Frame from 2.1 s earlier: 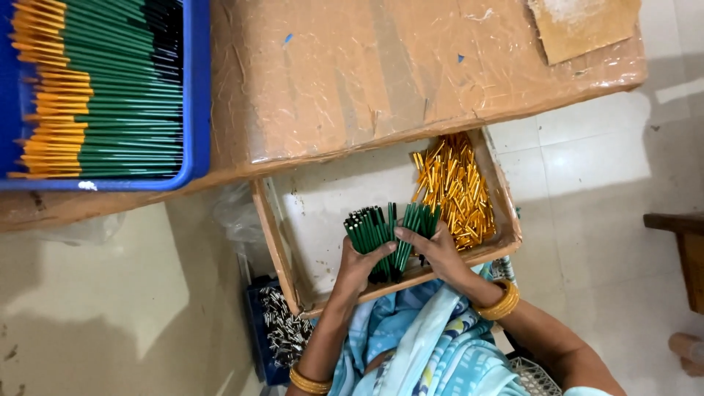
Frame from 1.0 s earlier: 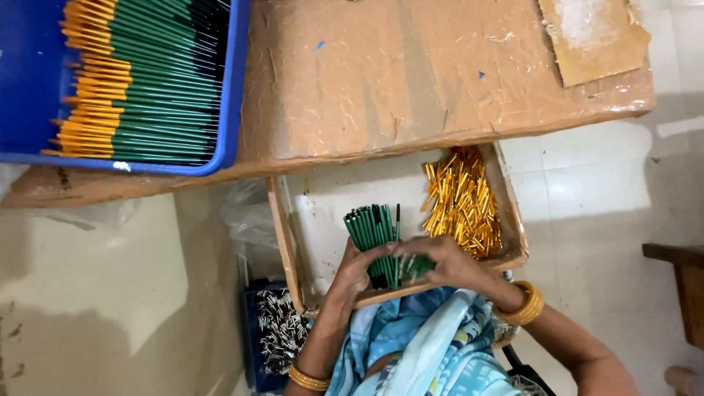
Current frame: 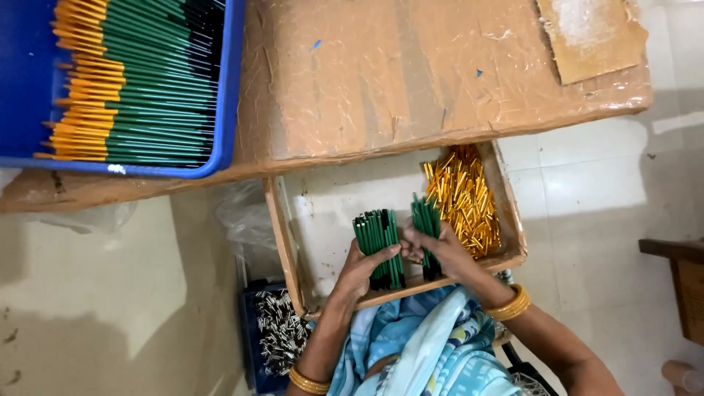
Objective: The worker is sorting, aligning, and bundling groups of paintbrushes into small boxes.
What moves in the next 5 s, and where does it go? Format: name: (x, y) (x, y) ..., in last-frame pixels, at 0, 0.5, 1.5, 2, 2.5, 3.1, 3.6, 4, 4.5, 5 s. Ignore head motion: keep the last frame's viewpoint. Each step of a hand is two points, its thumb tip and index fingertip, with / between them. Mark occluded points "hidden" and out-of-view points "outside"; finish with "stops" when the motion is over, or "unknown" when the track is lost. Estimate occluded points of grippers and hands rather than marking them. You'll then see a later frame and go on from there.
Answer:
left hand: (397, 248)/(396, 237) (401, 250)/(401, 239) (398, 250)/(394, 221) (387, 255)/(393, 233) (388, 260)/(394, 230) (391, 261)/(390, 236) (391, 261)/(384, 241) (396, 259)/(392, 229) (384, 258)/(388, 238) (387, 259)/(397, 228)
right hand: (409, 234)/(408, 238) (406, 234)/(406, 239) (402, 242)/(401, 244) (410, 268)/(397, 249) (410, 242)/(409, 240) (401, 250)/(400, 237) (396, 255)/(397, 245) (401, 249)/(396, 232) (404, 274)/(400, 242) (408, 244)/(404, 229)

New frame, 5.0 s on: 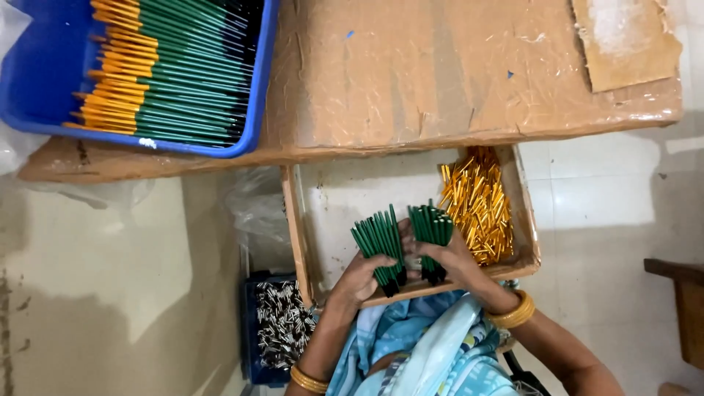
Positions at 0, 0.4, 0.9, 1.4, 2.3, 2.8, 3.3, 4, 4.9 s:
bundle of green brush handles: (396, 244) (401, 244) (395, 260) (399, 248) (405, 240) (423, 247) (524, 78) (457, 121) (474, 222)
left hand: (395, 259)/(405, 228) (388, 259)/(390, 243) (390, 264)/(400, 233) (385, 234)/(398, 225) unknown
right hand: (416, 245)/(412, 229) (404, 252)/(404, 237) (403, 276)/(398, 245) (393, 264)/(392, 240) (394, 260)/(390, 242) (420, 279)/(393, 237) (458, 113)/(488, 35) (433, 132)/(435, 86) (441, 289)/(422, 284)

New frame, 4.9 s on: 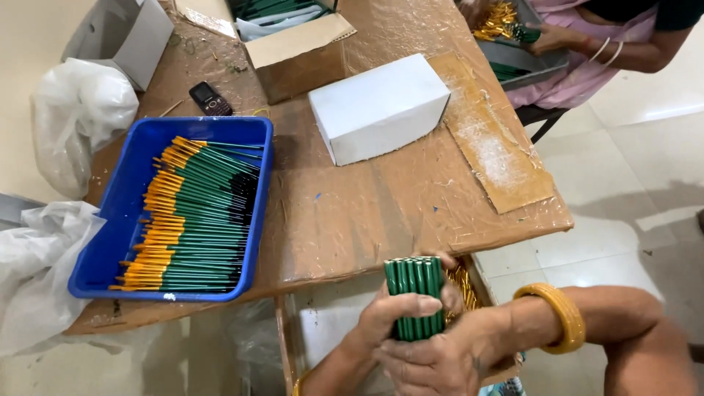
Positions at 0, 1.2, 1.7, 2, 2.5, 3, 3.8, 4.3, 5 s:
bundle of green brush handles: (415, 295) (436, 172) (410, 92) (397, 105) (391, 111) (449, 71) (481, 86) (502, 128) (357, 330)
white cardboard box: (380, 109) (363, 76) (210, 89) (197, 90) (206, 87) (347, 78) (383, 104) (315, 157) (315, 157)
left hand: (426, 293)/(446, 254) (352, 159)/(303, 110) (233, 194)/(231, 164) (261, 198)/(219, 202) (257, 201)/(193, 199) (293, 173)/(265, 132) (366, 171)/(337, 122) (367, 169)/(328, 120) (380, 339)/(388, 330)
right hand: (406, 358)/(386, 354) (416, 165)/(427, 162) (388, 75)/(405, 74) (370, 94)/(385, 90) (363, 103)/(378, 98) (426, 61)/(423, 64) (460, 64)/(475, 65) (481, 114)/(495, 112) (391, 379)/(379, 386)

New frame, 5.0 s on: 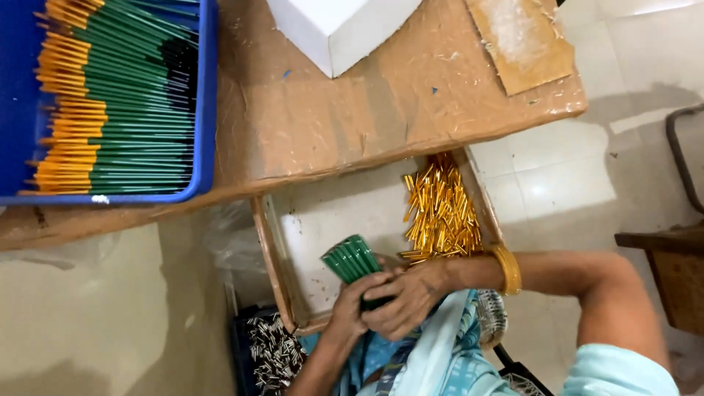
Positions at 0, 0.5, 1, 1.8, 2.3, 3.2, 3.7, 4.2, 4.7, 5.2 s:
bundle of green brush handles: (359, 270) (383, 312) (332, 260) (339, 270) (349, 263) (327, 267) (335, 272) (325, 269) (350, 275) (333, 263)
green paintbrush with gold tip: hidden hidden hidden (371, 244) (374, 234) (352, 227) stops
green paintbrush with gold tip: hidden hidden hidden hidden hidden (368, 240) (378, 263) stops
green paintbrush with gold tip: hidden hidden hidden hidden hidden hidden hidden (356, 250) (373, 251) (357, 249)
left hand: (385, 280)/(391, 270) (409, 337)/(406, 316) (355, 266)/(349, 258) (366, 285)/(363, 276) (362, 275)/(355, 260) (356, 277)/(350, 265) (354, 283)/(347, 278) (354, 275)/(346, 264) (356, 280)/(352, 271) (357, 272)/(352, 269)
right hand: (394, 318)/(382, 326) (434, 233)/(431, 223) (399, 190)/(395, 181) (382, 207)/(378, 217) (375, 221)/(377, 229) (378, 204)/(375, 212) (391, 200)/(388, 187) (382, 207)/(379, 216) (379, 227)/(383, 231) (404, 177)/(391, 163)

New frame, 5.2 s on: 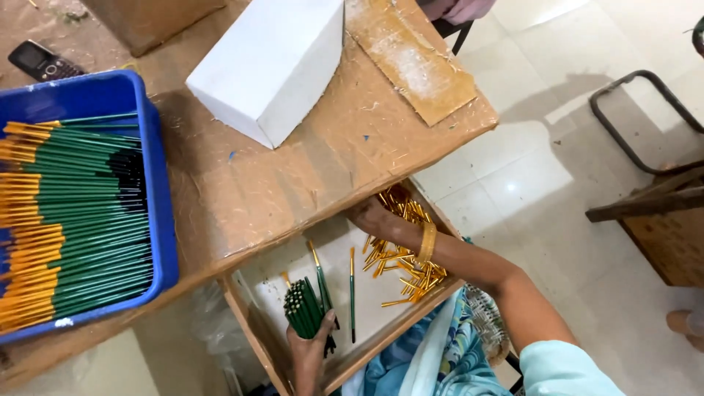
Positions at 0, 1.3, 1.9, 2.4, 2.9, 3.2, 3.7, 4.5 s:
bundle of green brush handles: (306, 312) (314, 309) (320, 315) (312, 316) (310, 319) (326, 312) (311, 311) (306, 310)
green paintbrush with gold tip: hidden (357, 265) (356, 270) (294, 284) stops
green paintbrush with gold tip: hidden hidden hidden hidden (327, 292) (328, 284) (313, 289) (313, 289)
left hand: (331, 314)/(326, 312) (344, 315)/(340, 306) (354, 313)/(348, 308) (338, 319)/(332, 320) (339, 324)/(333, 314) (344, 317)/(335, 308) (332, 313)/(326, 313) (335, 311)/(331, 303)
right hand: (357, 211)/(342, 200) (359, 245)/(356, 248) (359, 260)/(358, 261) (352, 237)/(342, 230) (347, 260)/(345, 262) (345, 272)/(344, 273) (356, 217)/(349, 202) (351, 247)/(349, 254)

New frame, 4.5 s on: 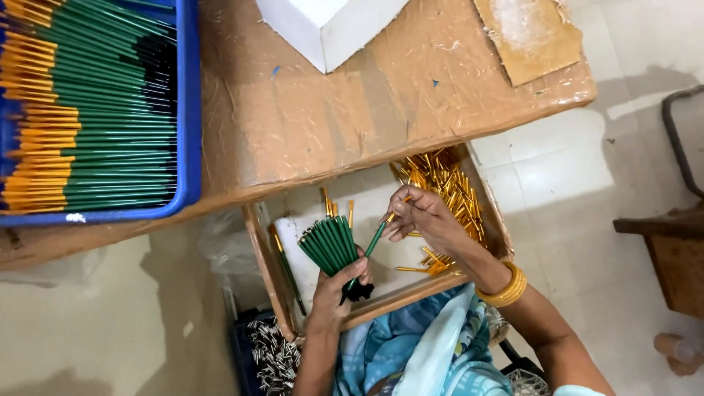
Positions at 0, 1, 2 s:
bundle of green brush handles: (333, 253) (317, 257) (321, 274)
green paintbrush with gold tip: (377, 235) (360, 245) hidden
green paintbrush with gold tip: hidden (350, 243) (371, 271)
left hand: (362, 263)/(359, 254) (346, 264)/(340, 253) (343, 283)/(337, 280)
right hand: (400, 203)/(394, 211) (387, 179)/(389, 170) (405, 175)/(406, 170)

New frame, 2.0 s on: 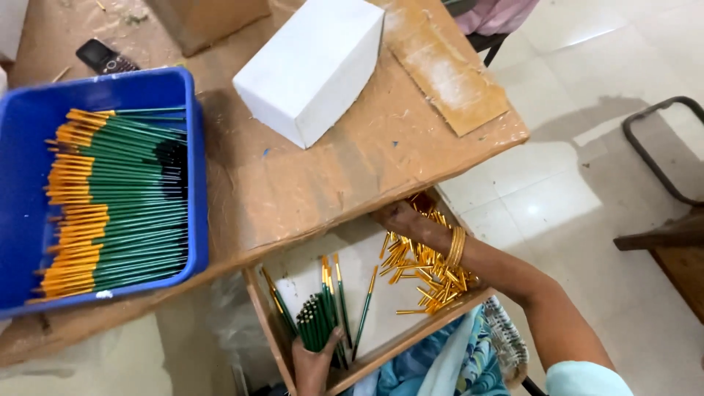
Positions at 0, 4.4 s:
bundle of green brush handles: (317, 324) (309, 306)
left hand: (339, 330)/(333, 328) (335, 311)/(332, 303)

